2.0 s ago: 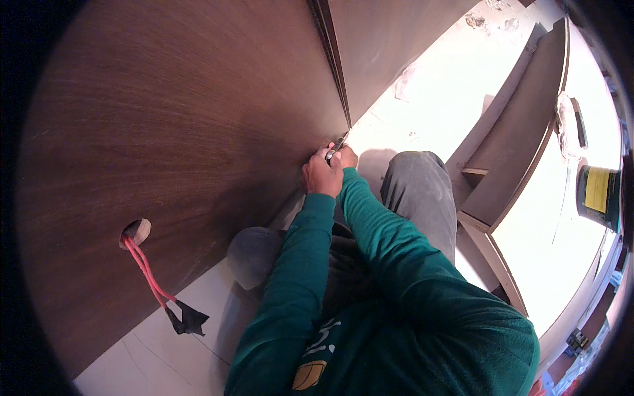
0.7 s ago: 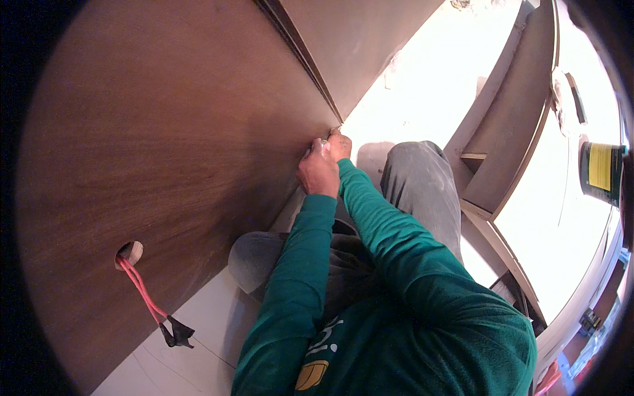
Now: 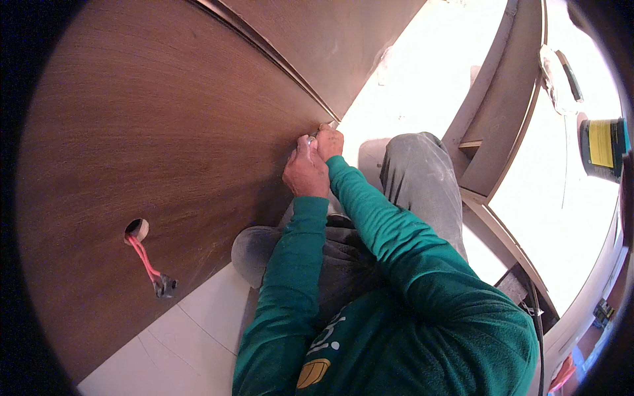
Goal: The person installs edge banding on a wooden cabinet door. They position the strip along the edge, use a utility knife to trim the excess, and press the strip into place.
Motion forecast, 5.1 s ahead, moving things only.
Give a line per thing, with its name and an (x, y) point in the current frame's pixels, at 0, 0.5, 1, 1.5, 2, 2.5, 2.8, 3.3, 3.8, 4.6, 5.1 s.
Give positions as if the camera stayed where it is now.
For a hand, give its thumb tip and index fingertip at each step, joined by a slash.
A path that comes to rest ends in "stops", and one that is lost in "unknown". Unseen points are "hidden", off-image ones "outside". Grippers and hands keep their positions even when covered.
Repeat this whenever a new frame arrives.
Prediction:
yellow and black utility knife: (323, 133) (312, 129) (301, 126) (286, 122) (272, 116) (345, 161) (397, 123) (392, 110) (414, 52) hidden hidden
left hand: (314, 142)/(309, 139) (302, 138)/(297, 133) (291, 138)/(282, 130) (271, 139)/(260, 129) (254, 135)/(242, 127) (355, 168)/(339, 142) unknown
right hand: (315, 138)/(318, 135) (304, 130)/(308, 131) (288, 125)/(296, 125) (274, 120)/(280, 119) (255, 117)/(267, 110) (369, 106)/(354, 124) (398, 112)/(398, 101) (390, 100)/(384, 102) (411, 48)/(424, 38) unknown

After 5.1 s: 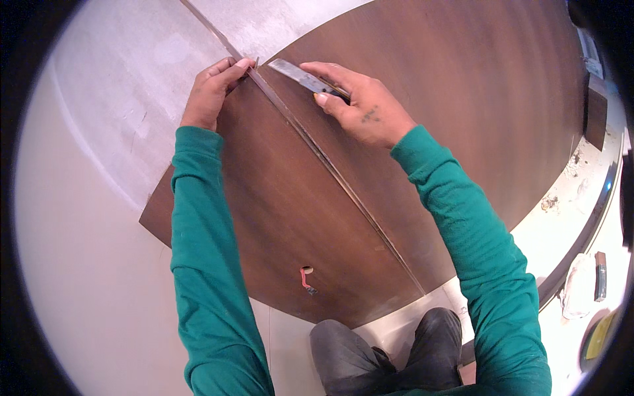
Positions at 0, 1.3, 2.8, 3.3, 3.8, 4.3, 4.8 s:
yellow and black utility knife: (317, 85) (304, 87) (379, 185) (393, 182) (377, 198) (327, 145) (303, 92)
long brown edge banding strip: (291, 119) (297, 128) (294, 138) (288, 124) (300, 116) (283, 101) (278, 104)
left hand: (244, 61)/(253, 65) (240, 50)/(245, 58) (230, 54)/(235, 59) (256, 57)/(250, 65) (251, 49)/(260, 58) (250, 68)/(261, 72) (252, 95)/(265, 88)
right hand: (323, 94)/(307, 64) (315, 96)/(291, 73) (395, 198)/(371, 181) (401, 198)/(396, 166) (380, 207)/(377, 168) (321, 141)/(348, 124) (295, 100)/(329, 79)

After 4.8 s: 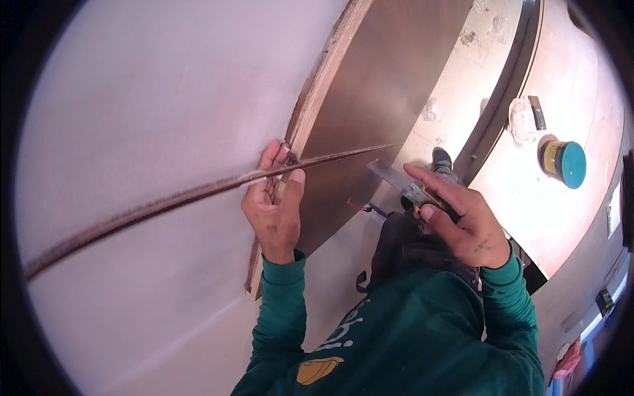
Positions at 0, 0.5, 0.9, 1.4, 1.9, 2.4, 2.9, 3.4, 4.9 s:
yellow and black utility knife: (418, 195) (404, 160) (349, 153) (319, 164) (297, 157) (295, 158) (295, 159) (322, 163) (326, 161)
long brown edge banding strip: (322, 159) (315, 166) (300, 191) (299, 193) (298, 181) (300, 178) (298, 180) stops
left hand: (298, 172)/(274, 145) (297, 179)/(274, 163) (294, 192)/(274, 190) (288, 196)/(274, 190) (285, 183)/(270, 181) (275, 177)/(268, 183) (272, 180)/(269, 187) (271, 181)/(273, 186) (270, 176)/(274, 182)
right hand: (431, 211)/(413, 169) (429, 175)/(394, 133) (385, 163)/(342, 135) (347, 176)/(318, 151) (332, 175)/(318, 162) (319, 164)/(322, 158) (328, 168)/(329, 163) (335, 175)/(325, 149) (334, 167)/(323, 154)

